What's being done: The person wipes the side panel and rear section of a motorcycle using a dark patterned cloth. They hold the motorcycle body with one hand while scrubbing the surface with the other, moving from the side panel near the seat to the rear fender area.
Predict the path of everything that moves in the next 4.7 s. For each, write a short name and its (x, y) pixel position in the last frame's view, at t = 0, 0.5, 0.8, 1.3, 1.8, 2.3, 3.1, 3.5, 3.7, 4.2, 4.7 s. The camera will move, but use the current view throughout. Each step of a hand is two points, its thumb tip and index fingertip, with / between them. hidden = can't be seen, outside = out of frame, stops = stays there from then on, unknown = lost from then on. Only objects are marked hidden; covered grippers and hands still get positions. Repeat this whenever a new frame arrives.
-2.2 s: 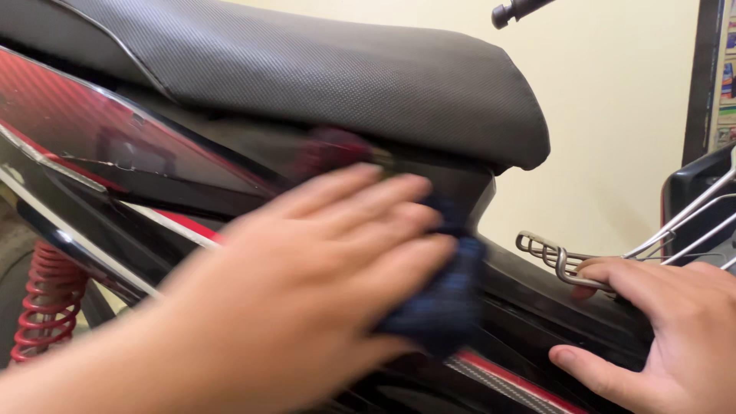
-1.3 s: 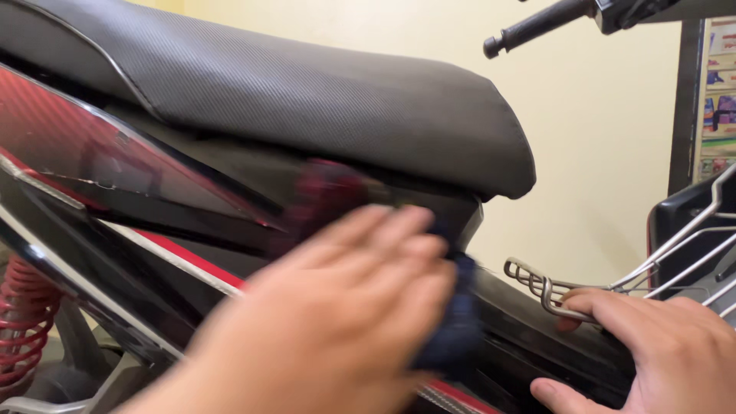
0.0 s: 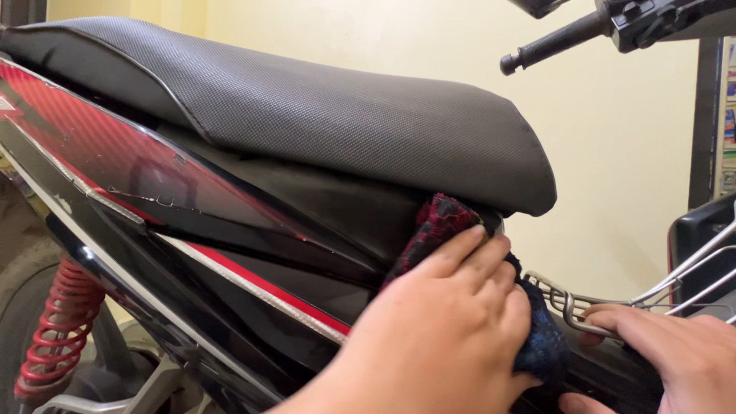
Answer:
dark red and blue patterned cloth: (474, 290) (470, 285) (357, 262) (301, 250) (371, 286) (383, 360) (311, 238) (404, 259) (335, 229) (355, 250) (410, 254)
left hand: (521, 385)/(511, 291) (522, 379)/(507, 289) (390, 378)/(421, 271) (372, 381)/(411, 271) (373, 341)/(422, 325) (310, 389)/(408, 397) (343, 336)/(376, 241) (439, 366)/(461, 257) (391, 334)/(408, 227) (388, 348)/(416, 251) (447, 359)/(460, 265)
right hand: (553, 394)/(586, 326) (555, 393)/(585, 322) (552, 388)/(581, 324) (552, 391)/(582, 325) (549, 392)/(578, 320) (554, 386)/(579, 320) (562, 382)/(583, 324) (565, 385)/(587, 317) (563, 385)/(588, 320) (560, 381)/(584, 316) (566, 384)/(588, 324)

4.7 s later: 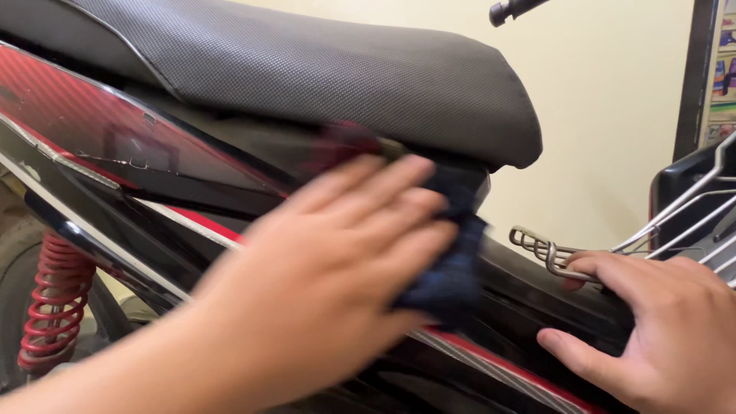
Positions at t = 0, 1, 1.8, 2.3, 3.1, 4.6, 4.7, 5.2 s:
dark red and blue patterned cloth: (393, 221) (472, 238) (396, 244) (407, 266) (283, 229) (402, 230) (328, 219) (399, 240)
left hand: (431, 319)/(443, 229) (523, 324)/(492, 267) (409, 342)/(436, 247) (421, 361)/(456, 253) (343, 337)/(380, 234) (429, 331)/(453, 221) (347, 328)/(392, 211) (415, 343)/(452, 237)

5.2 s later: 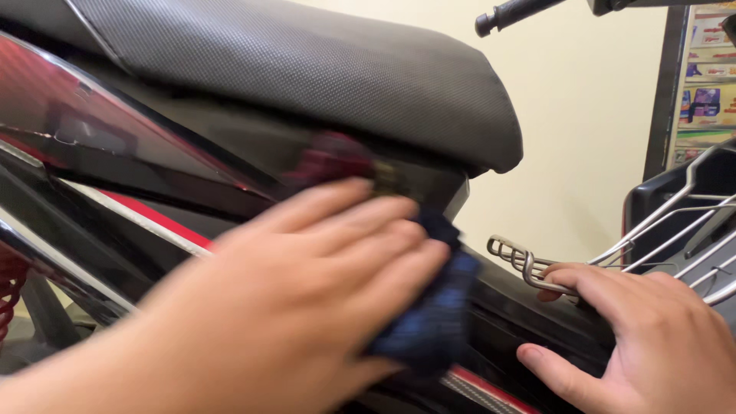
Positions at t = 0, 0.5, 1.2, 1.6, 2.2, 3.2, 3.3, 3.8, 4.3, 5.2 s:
dark red and blue patterned cloth: (379, 253) (410, 300) (253, 271) (397, 307) (404, 276) (445, 255) (454, 257) (433, 251) (386, 251) (342, 262)
left hand: (393, 365)/(435, 251) (428, 327)/(470, 285) (299, 324)/(367, 274) (404, 329)/(433, 301) (421, 379)/(440, 257) (486, 342)/(484, 247) (497, 348)/(487, 246) (472, 339)/(471, 243) (408, 348)/(438, 241) (350, 382)/(398, 250)

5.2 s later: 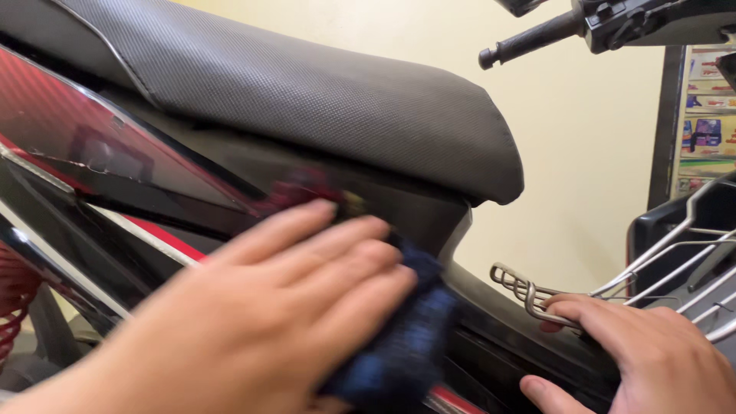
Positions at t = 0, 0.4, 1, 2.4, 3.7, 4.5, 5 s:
dark red and blue patterned cloth: (351, 287) (450, 286) (439, 284) (306, 234) (349, 251) (443, 267) (434, 254)
left hand: (353, 405)/(404, 278) (492, 361)/(480, 276) (489, 375)/(473, 270) (355, 340)/(378, 227) (398, 349)/(408, 232) (500, 355)/(485, 243) (497, 326)/(482, 212)

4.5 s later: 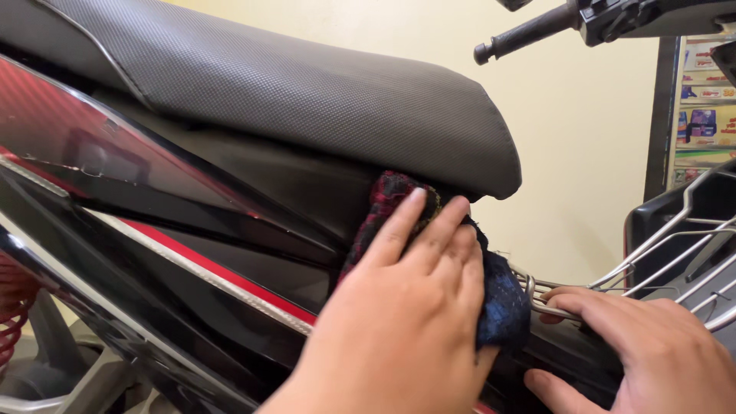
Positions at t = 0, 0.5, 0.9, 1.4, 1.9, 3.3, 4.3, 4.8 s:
dark red and blue patterned cloth: (435, 262) (425, 249) (343, 268) (336, 264) (406, 279) (322, 253) (386, 272) (447, 279)
left hand: (492, 347)/(476, 237) (489, 318)/(472, 206) (385, 384)/(408, 252) (339, 384)/(394, 249) (429, 390)/(448, 261) (364, 380)/(395, 243) (408, 385)/(441, 257) (478, 376)/(467, 284)
right hand: (535, 378)/(549, 304) (540, 379)/(551, 301) (535, 374)/(553, 304) (534, 369)/(554, 305) (537, 369)/(553, 299) (540, 371)/(555, 302) (543, 371)/(559, 303) (549, 375)/(560, 296)

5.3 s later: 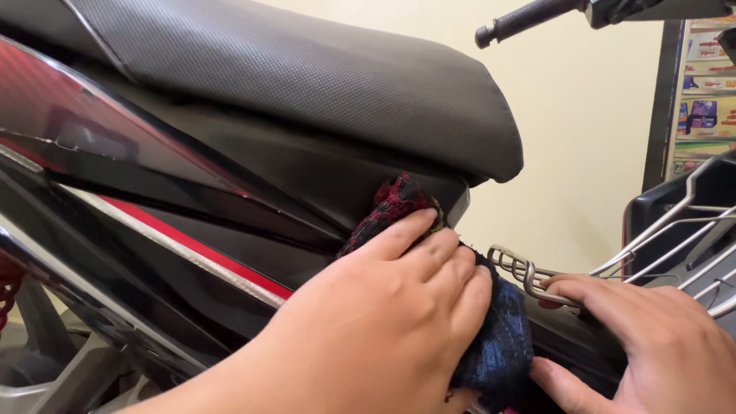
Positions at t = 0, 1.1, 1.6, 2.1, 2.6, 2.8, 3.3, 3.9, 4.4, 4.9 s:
dark red and blue patterned cloth: (437, 287) (461, 252) (365, 236) (344, 293) (278, 251) (406, 260) (329, 225) (404, 283) (321, 229) (334, 232)
left hand: (465, 399)/(475, 274) (511, 332)/(477, 260) (411, 348)/(427, 227) (402, 364)/(456, 336) (279, 385)/(366, 270) (462, 363)/(461, 246) (377, 336)/(396, 214) outside/(466, 283) (366, 340)/(391, 223) (381, 350)/(403, 228)

